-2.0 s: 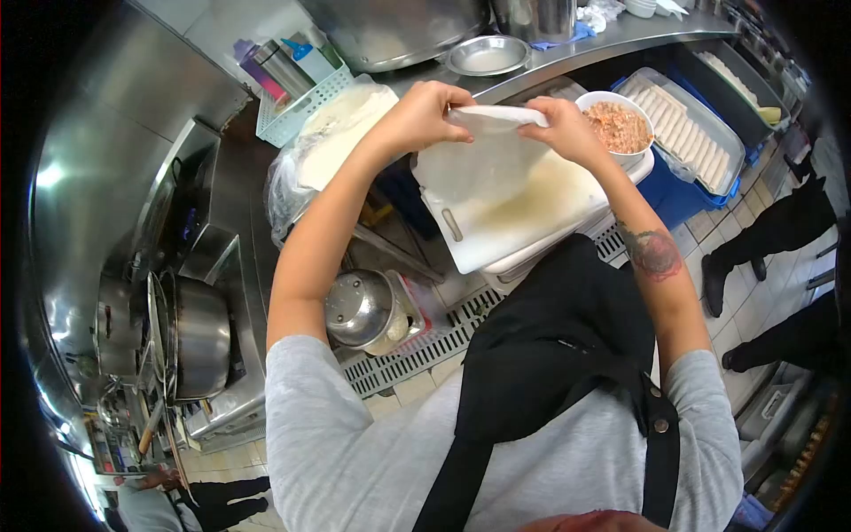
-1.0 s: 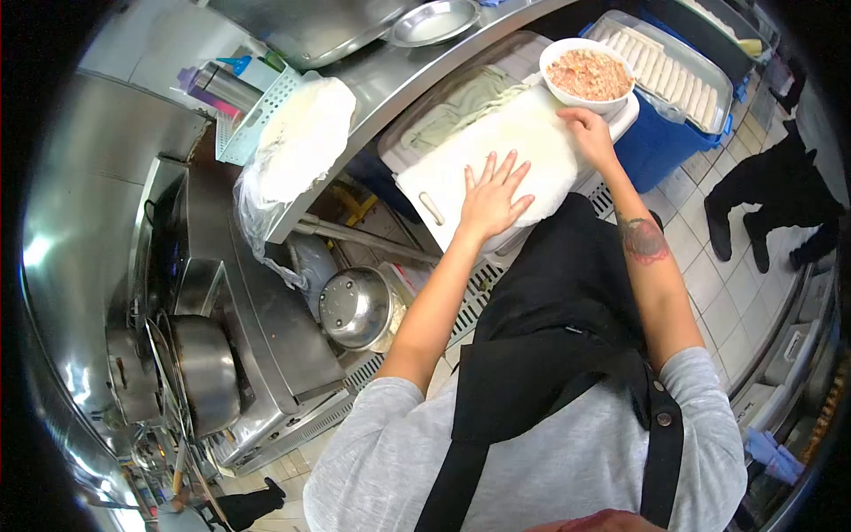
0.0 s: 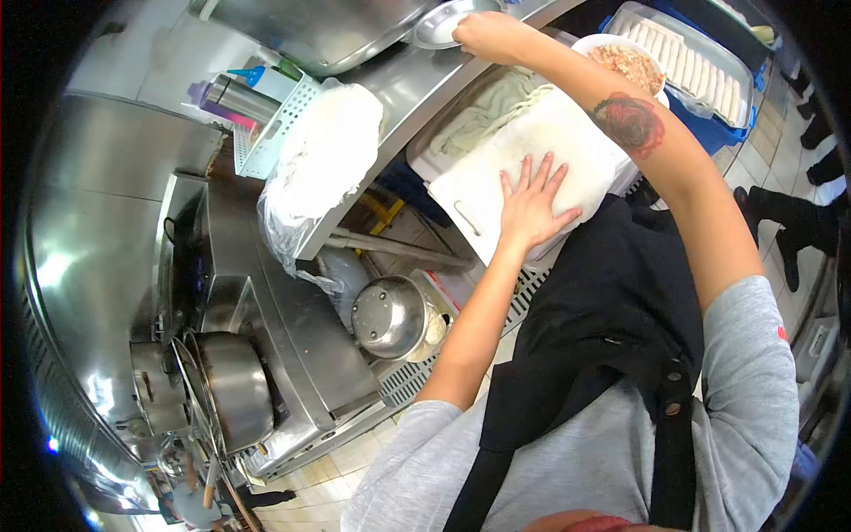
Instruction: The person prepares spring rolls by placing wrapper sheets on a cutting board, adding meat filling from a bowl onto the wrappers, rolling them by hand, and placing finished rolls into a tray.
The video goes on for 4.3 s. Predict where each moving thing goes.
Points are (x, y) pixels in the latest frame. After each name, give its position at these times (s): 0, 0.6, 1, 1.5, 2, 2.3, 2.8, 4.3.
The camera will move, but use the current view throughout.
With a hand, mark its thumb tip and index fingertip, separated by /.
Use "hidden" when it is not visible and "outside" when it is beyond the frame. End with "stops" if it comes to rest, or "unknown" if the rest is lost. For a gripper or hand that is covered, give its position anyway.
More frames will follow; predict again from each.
round white spring roll wrapper: (548, 170) (545, 178) (541, 176) (542, 172) (527, 186) (531, 189) (539, 169) (541, 169)
left hand: (579, 215)/(563, 166) (512, 212)/(498, 189) (513, 214)/(498, 189) (488, 209)/(482, 199) (473, 217)/(466, 194) (468, 220)/(458, 192) (462, 211)/(454, 196) (470, 209)/(466, 202)
right hand: (469, 49)/(472, 44) (505, 165)/(499, 138) (559, 170)/(576, 126) (481, 49)/(476, 34) (496, 174)/(474, 155) (500, 183)/(488, 144) (492, 200)/(485, 160) (614, 114)/(610, 96)

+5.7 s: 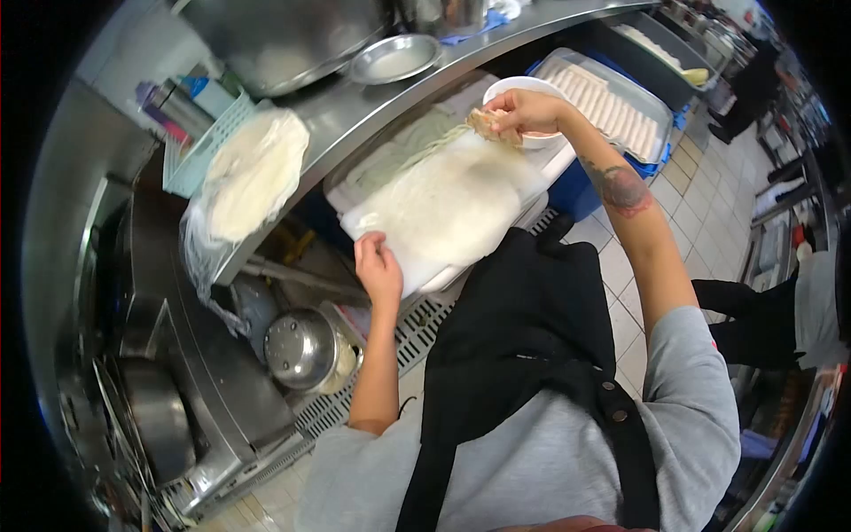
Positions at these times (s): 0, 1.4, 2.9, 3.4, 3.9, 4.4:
portion of pink meat filling: (487, 125) (457, 213) (453, 214) (457, 216) (449, 222) (455, 216)
left hand: (381, 249)/(381, 238) (447, 222)/(441, 206) (456, 223)/(445, 210) (446, 233)/(445, 218) (436, 235)/(433, 223) (454, 229)/(444, 213)
right hand: (493, 131)/(479, 125) (468, 224)/(461, 193) (464, 220)/(456, 207) (478, 215)/(466, 202) (464, 222)/(461, 218) (463, 227)/(460, 210)

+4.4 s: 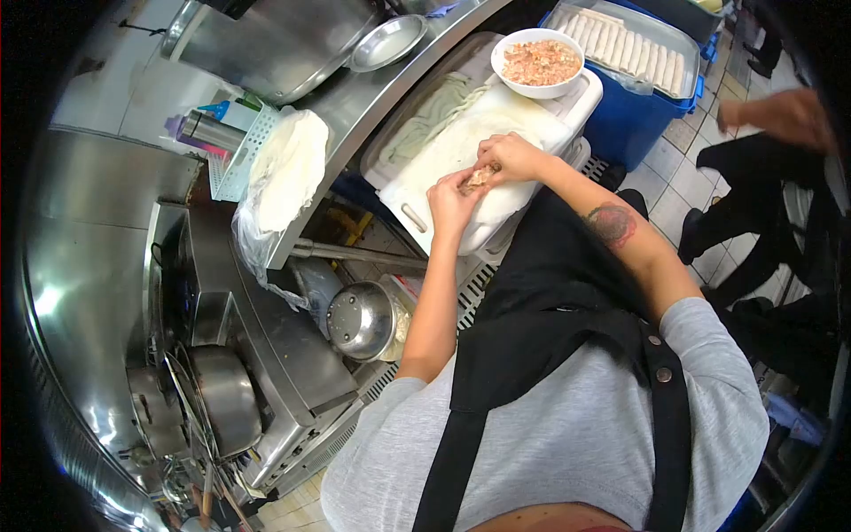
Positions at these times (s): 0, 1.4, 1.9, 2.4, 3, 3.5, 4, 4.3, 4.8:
portion of pink meat filling: (480, 176) (473, 182) (502, 159) (495, 167) (494, 168) (497, 166) (488, 174) stops
left hand: (480, 189)/(469, 174) (519, 156)/(510, 140) (496, 176)/(492, 164) (479, 187)/(471, 178) (468, 195)/(459, 183) (476, 193)/(469, 178) (453, 202)/(448, 194) (457, 195)/(454, 191) (455, 202)/(446, 190)
right hand: (489, 185)/(484, 169) (516, 150)/(515, 145) (523, 158)/(505, 146) (520, 161)/(502, 150) (529, 151)/(511, 139) (527, 153)/(513, 142) (527, 143)/(522, 136) (518, 154)/(518, 148) (517, 167)/(498, 144)

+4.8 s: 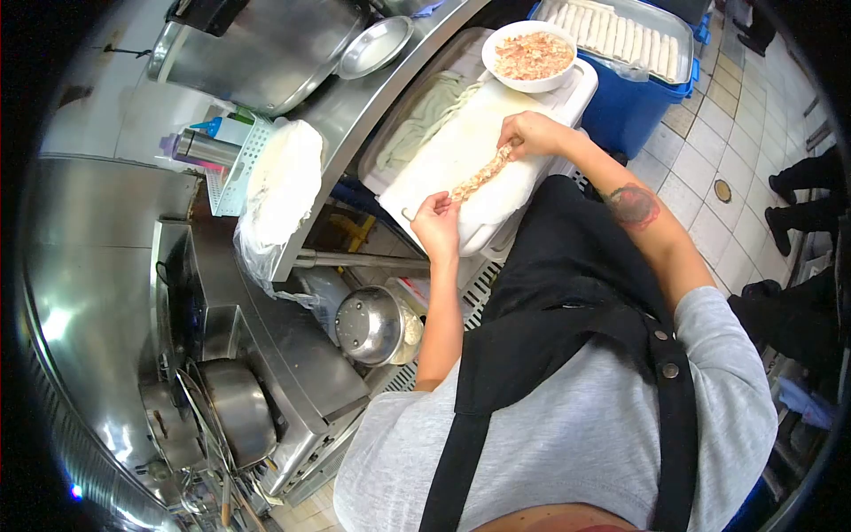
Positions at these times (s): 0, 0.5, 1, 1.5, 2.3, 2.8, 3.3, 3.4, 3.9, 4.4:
portion of pink meat filling: (481, 176) (495, 158) (490, 168) (488, 171) (487, 163) (474, 181) (487, 168) (484, 172) (486, 169) (493, 163)
left hand: (455, 204)/(445, 192) (453, 201)/(445, 187) (464, 202)/(455, 187) (462, 210)/(452, 194) (495, 165)/(485, 161) (468, 190)/(463, 185) (466, 196)/(459, 188) (463, 205)/(453, 191) (460, 211)/(452, 194) (486, 196)/(465, 172)
right hand: (515, 164)/(495, 142) (470, 200)/(469, 187) (521, 155)/(505, 142) (529, 145)/(512, 133) (498, 161)/(493, 152) (488, 189)/(476, 171) (512, 157)/(503, 148) (521, 150)/(507, 140) (530, 143)/(509, 132) (523, 146)/(507, 138)

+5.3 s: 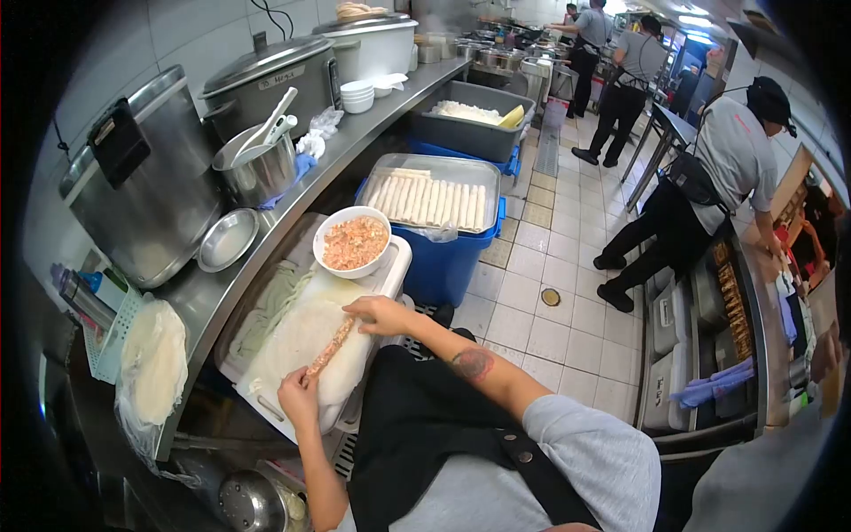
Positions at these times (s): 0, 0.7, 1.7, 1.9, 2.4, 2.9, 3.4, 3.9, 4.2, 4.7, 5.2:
round white spring roll wrapper: (311, 348) (312, 350) (291, 357) (292, 359) (293, 361) (299, 361) (306, 354) (310, 341) (315, 341) (307, 363) (315, 353)
left hand: (314, 379)/(305, 368) (352, 395)/(335, 375) (287, 344)/(286, 334) (286, 342)/(288, 333) (286, 343)/(287, 333) (292, 332)/(294, 323) (308, 316)/(312, 310) (305, 318)/(311, 310) (305, 318)/(311, 309) (310, 386)/(301, 377) (307, 387)/(300, 378)
right hand: (364, 333)/(346, 310) (367, 347)/(359, 346) (311, 359)/(301, 355) (313, 362)/(302, 355) (308, 379)/(297, 371) (314, 365)/(301, 356) (333, 346)/(323, 339) (318, 373)/(308, 364) (310, 383)/(304, 373) (318, 377)/(308, 368) (346, 335)/(337, 325)

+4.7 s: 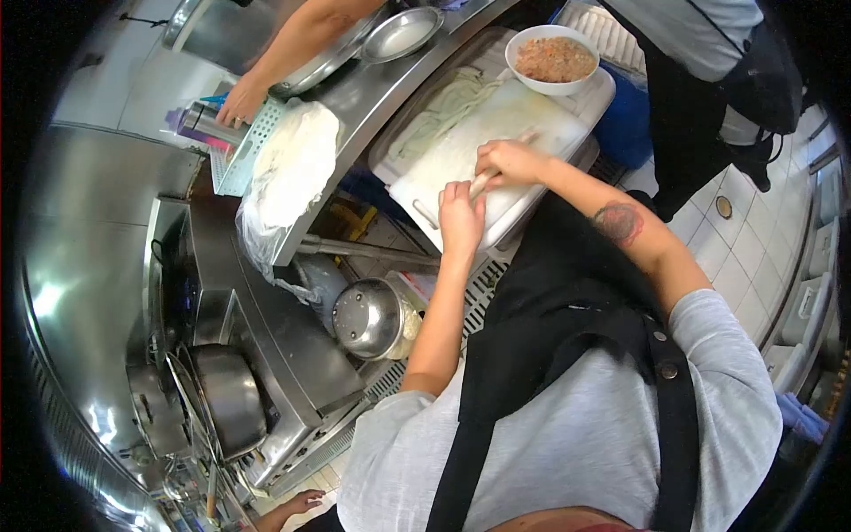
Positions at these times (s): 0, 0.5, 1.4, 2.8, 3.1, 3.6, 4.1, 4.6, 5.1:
round white spring roll wrapper: (484, 170) (495, 161) (495, 159) (492, 163) (488, 160) (493, 163) (501, 157) (511, 148) (511, 149)
left hand: (480, 197)/(471, 185) (476, 197)/(470, 186) (482, 190)/(472, 177) (481, 189)/(467, 181) (467, 184)/(461, 182) (481, 179)/(481, 166) (472, 192)/(469, 174) (504, 174)/(493, 152) (503, 175)/(491, 152)
right hand: (491, 189)/(482, 177) (534, 151)/(525, 138) (531, 147)/(521, 136) (525, 149)/(520, 139) (518, 140)/(519, 135) (507, 164)/(493, 157) (539, 139)/(528, 121) (643, 217)/(649, 205) (633, 204)/(641, 170)

